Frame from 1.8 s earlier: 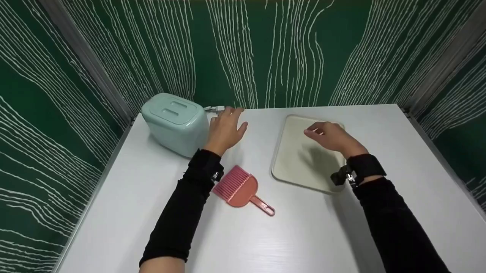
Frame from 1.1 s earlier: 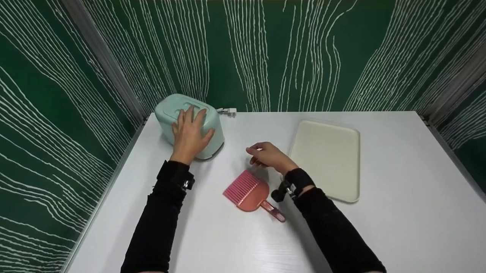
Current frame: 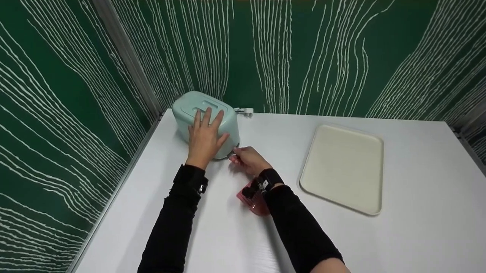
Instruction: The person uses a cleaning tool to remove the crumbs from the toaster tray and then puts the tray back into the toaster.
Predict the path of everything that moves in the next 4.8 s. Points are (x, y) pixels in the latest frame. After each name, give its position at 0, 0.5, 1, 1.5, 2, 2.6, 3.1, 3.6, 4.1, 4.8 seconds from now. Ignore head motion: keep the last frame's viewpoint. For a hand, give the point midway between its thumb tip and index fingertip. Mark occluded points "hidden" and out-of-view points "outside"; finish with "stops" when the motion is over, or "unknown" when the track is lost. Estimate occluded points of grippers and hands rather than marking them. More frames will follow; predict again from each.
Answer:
right hand: (242, 150) (240, 151) (241, 151) (241, 153) (245, 153) (249, 150) (248, 153) (252, 153) (255, 157) (263, 161)

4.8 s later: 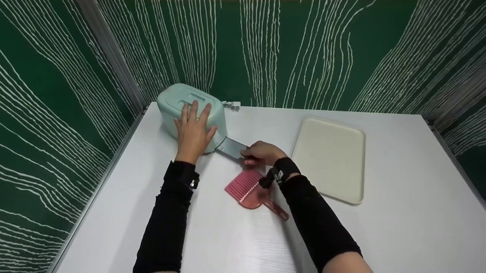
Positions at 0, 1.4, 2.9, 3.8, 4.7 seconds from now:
metal toaster crumb tray: (232, 149) (241, 152) (259, 145) (281, 146) (307, 146)
right hand: (252, 154) (265, 154) (283, 152) (307, 156) (334, 158)

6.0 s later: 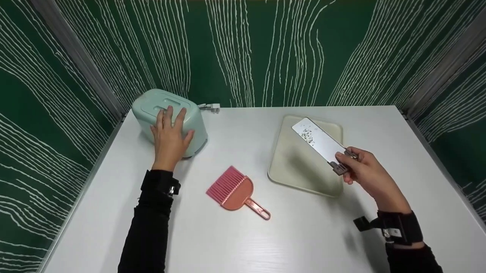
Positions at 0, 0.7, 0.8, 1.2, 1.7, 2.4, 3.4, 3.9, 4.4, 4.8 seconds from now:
metal toaster crumb tray: (321, 143) (326, 142) (326, 142) (322, 141) (317, 139) (308, 138) (294, 141) (291, 142) (283, 141) (267, 142)
left hand: (199, 118) (200, 120) (206, 123) (245, 135) (289, 152) (313, 154) (314, 153) (308, 155) (294, 152) (277, 151)
right hand: (345, 155) (349, 155) (348, 155) (344, 155) (337, 154) (328, 154) (315, 160) (308, 162) (305, 167) (290, 175)

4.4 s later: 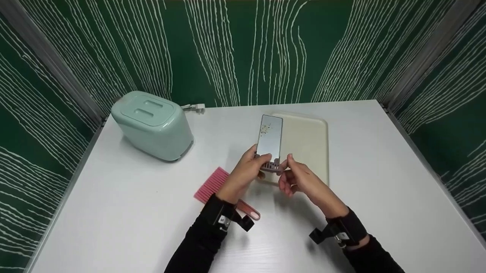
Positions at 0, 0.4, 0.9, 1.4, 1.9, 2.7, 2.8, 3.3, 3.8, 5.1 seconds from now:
metal toaster crumb tray: (270, 140) (254, 141) (248, 140) (249, 141) (251, 142) (248, 141) (249, 140) (253, 139) (254, 142) (262, 152)
pink hand brush: (218, 188) (218, 188) (218, 188) (227, 196) (230, 195) (236, 194) (240, 192) (270, 162) (294, 147) (328, 132)
left hand: (281, 150) (264, 150) (256, 148) (257, 149) (258, 150) (256, 149) (256, 149) (259, 150) (258, 151) (263, 159)
right hand: (292, 164) (278, 173) (252, 199) (255, 204) (254, 200) (258, 195) (262, 193) (290, 171) (313, 158) (345, 148)

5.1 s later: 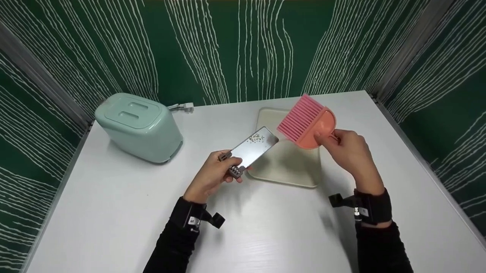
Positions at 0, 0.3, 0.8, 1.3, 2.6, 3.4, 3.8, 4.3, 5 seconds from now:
metal toaster crumb tray: (251, 149) (253, 150) (248, 152) (247, 151) (262, 145) (269, 142) (270, 141) (268, 137) (267, 132)
pink hand brush: (312, 126) (310, 125) (281, 136) (277, 140) (291, 135) (298, 131) (303, 131) (308, 130) (293, 162)
left hand: (253, 157) (251, 159) (254, 158) (266, 149) (272, 150) (276, 153) (273, 154) (270, 147) (268, 143)
right hand: (335, 141) (332, 140) (306, 149) (299, 152) (309, 148) (316, 145) (320, 144) (326, 143) (318, 168)

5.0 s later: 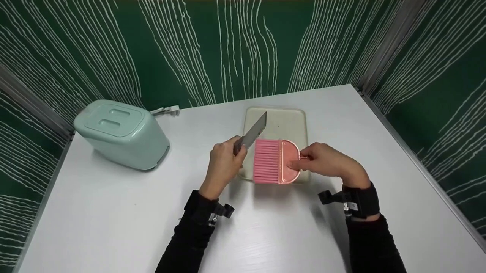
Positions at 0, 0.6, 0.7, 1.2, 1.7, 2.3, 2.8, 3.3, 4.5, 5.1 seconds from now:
pink hand brush: (281, 162) (275, 167) (276, 164) (282, 156) (287, 150) (288, 150) (290, 147) (286, 153) (289, 147) (282, 160)
right hand: (306, 166) (301, 171) (302, 169) (307, 163) (306, 158) (310, 158) (310, 155) (307, 160) (311, 156) (308, 166)

